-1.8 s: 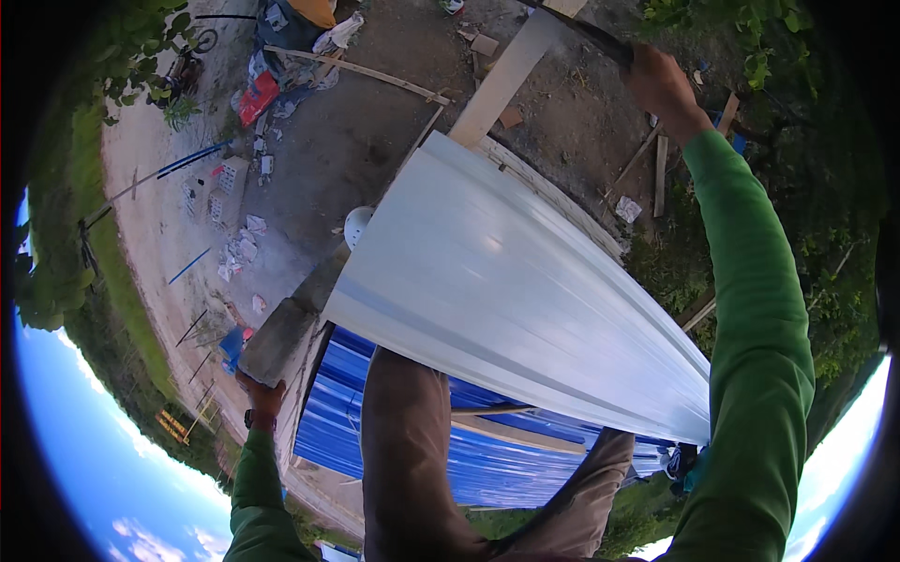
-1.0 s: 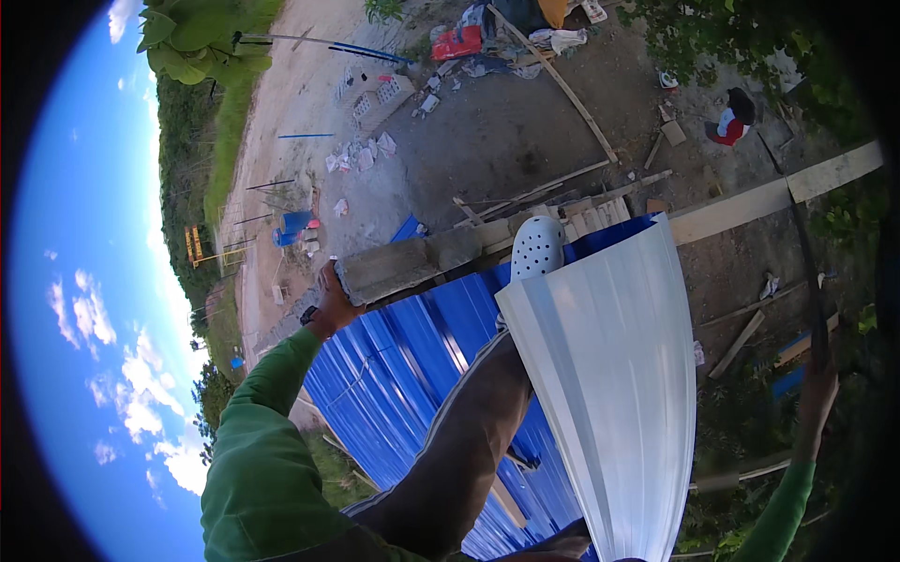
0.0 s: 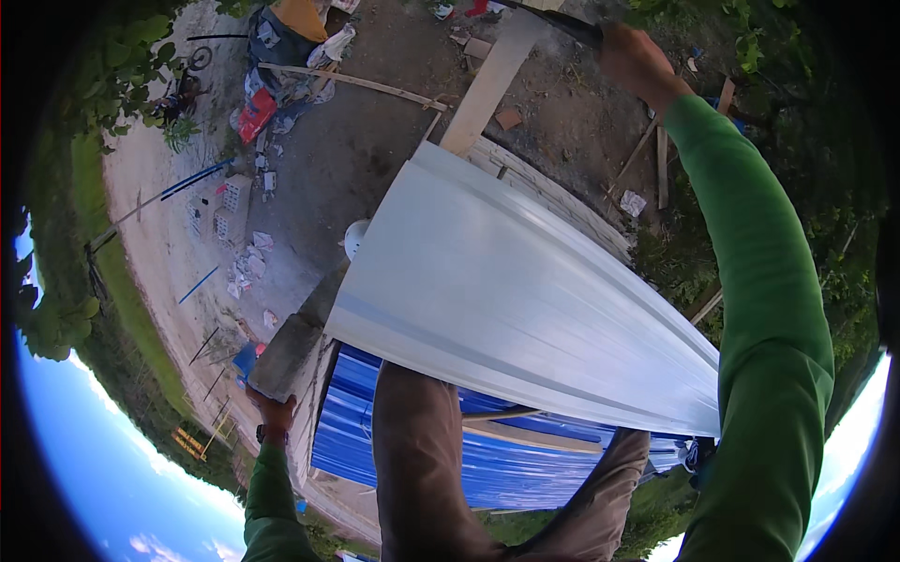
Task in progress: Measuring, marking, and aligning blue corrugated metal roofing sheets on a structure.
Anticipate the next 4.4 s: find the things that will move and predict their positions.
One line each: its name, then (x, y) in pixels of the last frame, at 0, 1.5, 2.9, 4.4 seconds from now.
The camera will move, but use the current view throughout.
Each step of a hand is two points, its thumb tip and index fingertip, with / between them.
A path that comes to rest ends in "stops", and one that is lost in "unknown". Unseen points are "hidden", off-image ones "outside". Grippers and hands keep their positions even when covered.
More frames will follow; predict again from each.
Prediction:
curved black pruning saw: (562, 22) (657, 67) (685, 343) (633, 340)
left hand: (290, 398)/(246, 378) (278, 399)/(238, 378) (268, 364)/(229, 349) (286, 360)/(238, 353)
right hand: (608, 54)/(613, 45) (701, 117)/(710, 115) (648, 492)/(664, 410) (603, 372)/(654, 325)

